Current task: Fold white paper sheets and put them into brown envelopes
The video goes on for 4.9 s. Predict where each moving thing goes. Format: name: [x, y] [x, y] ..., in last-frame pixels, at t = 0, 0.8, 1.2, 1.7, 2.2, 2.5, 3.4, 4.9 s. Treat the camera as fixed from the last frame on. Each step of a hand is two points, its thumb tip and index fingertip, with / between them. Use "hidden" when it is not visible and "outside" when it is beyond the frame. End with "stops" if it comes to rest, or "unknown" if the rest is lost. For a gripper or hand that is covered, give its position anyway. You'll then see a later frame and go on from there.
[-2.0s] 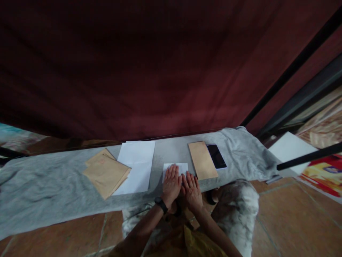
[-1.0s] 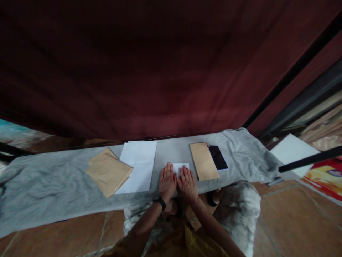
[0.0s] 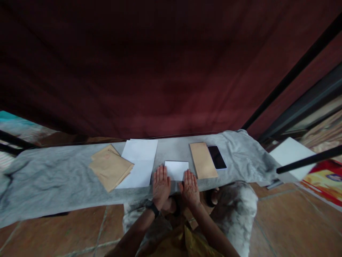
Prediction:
folded white paper: [176, 171] [185, 163] [178, 174] [179, 176] [179, 168] stops
left hand: [168, 179]/[166, 168] [173, 162]/[178, 163] [169, 169]/[173, 171] [170, 174]/[172, 169] [172, 169]/[175, 162] [178, 177]/[178, 168] [169, 174]/[167, 164] [176, 173]/[172, 163]
right hand: [181, 184]/[186, 172] [195, 182]/[198, 172] [187, 181]/[187, 180] [185, 180]/[185, 179] unknown

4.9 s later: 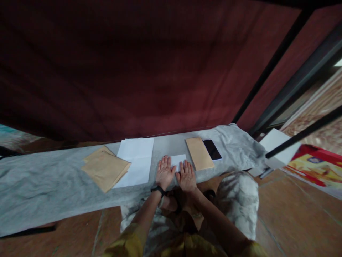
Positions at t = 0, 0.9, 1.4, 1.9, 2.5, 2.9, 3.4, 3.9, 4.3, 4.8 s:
right hand: [178, 173]/[181, 163] [181, 177]/[182, 166] [180, 164]/[176, 166] [180, 166]/[175, 163] [179, 165]/[176, 157] [177, 166]/[177, 157] [177, 167]/[177, 157] [175, 172]/[175, 162] [178, 170]/[178, 161] [180, 167]/[178, 161]

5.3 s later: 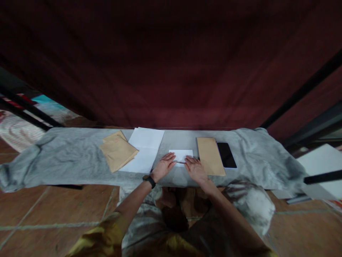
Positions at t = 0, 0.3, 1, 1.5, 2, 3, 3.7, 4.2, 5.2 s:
left hand: [175, 164]/[177, 158] [176, 165]/[177, 158] [176, 162]/[172, 153] [172, 149]/[175, 149] [171, 172]/[176, 170] [179, 166]/[181, 157] [177, 169]/[171, 158] [176, 169]/[171, 158] [175, 165]/[174, 154]
right hand: [186, 165]/[184, 161] [185, 166]/[184, 160] [182, 169]/[185, 158] [185, 164]/[189, 153] [184, 166]/[183, 156] [183, 164]/[184, 156] [182, 164]/[188, 154] [183, 168]/[186, 159] [181, 168]/[182, 158]

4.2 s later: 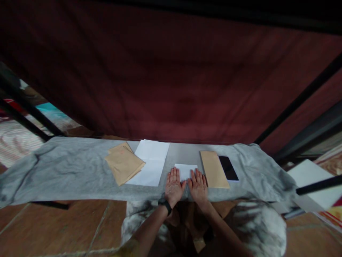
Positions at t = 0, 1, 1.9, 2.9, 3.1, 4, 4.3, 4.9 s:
folded white paper: [185, 173] [187, 174] [186, 173] [186, 172] [185, 172] [181, 158] [184, 166] [186, 172]
left hand: [184, 181]/[178, 170] [182, 177]/[181, 166] [179, 177]/[177, 166] [190, 177]/[188, 167] [186, 177]/[184, 167] [179, 167]/[180, 166] [184, 175]/[184, 173] [176, 175]/[176, 165]
right hand: [190, 181]/[192, 171] [188, 180]/[189, 170] [188, 176]/[194, 169] [191, 174]/[195, 166] [190, 173]/[195, 165] [200, 178]/[200, 173] [196, 174]/[193, 176] [200, 170]/[198, 167]

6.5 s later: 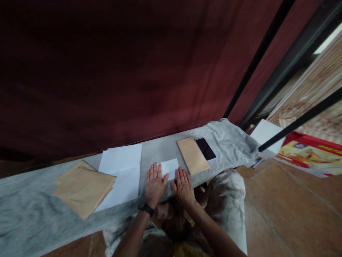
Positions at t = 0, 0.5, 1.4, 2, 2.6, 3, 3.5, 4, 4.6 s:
folded white paper: [166, 171] [166, 171] [166, 171] [166, 172] [165, 159] [163, 173] stops
left hand: [166, 175]/[159, 165] [177, 183]/[177, 171] [167, 173]/[165, 162] [161, 164]/[161, 163] [157, 170]/[160, 168] [160, 185]/[164, 184] [166, 178]/[165, 167] [162, 177]/[155, 167] [164, 179]/[152, 168]
right hand: [173, 183]/[177, 171] [176, 184]/[176, 172] [175, 186]/[174, 176] [175, 186]/[174, 175] [184, 179]/[185, 167] [174, 180]/[173, 170] [168, 175]/[167, 166] [166, 174]/[170, 162] [171, 181]/[176, 169]

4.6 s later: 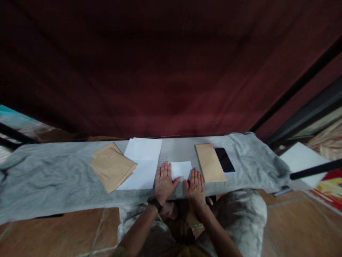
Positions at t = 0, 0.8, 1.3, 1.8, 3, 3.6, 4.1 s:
left hand: [179, 178]/[170, 164] [172, 171]/[169, 164] [175, 165]/[177, 163] [173, 173]/[175, 162] [186, 182]/[186, 170] [174, 183]/[172, 171] [132, 171]/[128, 164]
right hand: [185, 182]/[193, 171] [183, 186]/[189, 174] [189, 176]/[188, 168] [186, 180]/[180, 186] [184, 174]/[181, 166] [182, 173]/[186, 163] [182, 173]/[186, 163]

